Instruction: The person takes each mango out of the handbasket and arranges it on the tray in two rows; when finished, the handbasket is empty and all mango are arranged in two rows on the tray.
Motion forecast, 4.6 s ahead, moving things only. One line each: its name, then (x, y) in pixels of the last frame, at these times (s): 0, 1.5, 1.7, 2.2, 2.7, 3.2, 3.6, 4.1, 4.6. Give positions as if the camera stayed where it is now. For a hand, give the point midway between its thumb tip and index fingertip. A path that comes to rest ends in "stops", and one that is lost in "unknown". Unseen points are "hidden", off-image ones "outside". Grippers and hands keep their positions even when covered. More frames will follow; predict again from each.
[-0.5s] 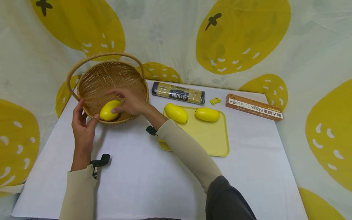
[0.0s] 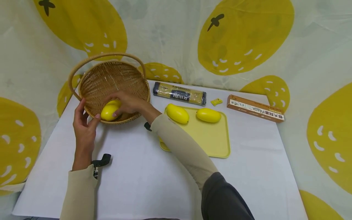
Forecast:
yellow mango: (111, 111) (106, 107) (104, 105) (109, 103) (114, 104) (123, 109) (132, 113) (147, 115) (165, 120)
right hand: (110, 109) (107, 107) (105, 105) (108, 103) (113, 104) (123, 109) (133, 113) (148, 116) (166, 119)

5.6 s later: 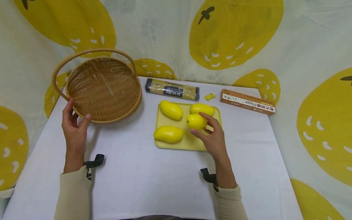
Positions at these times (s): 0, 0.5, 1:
yellow mango: (196, 122) (204, 128) (201, 131)
right hand: (199, 122) (206, 128) (205, 130)

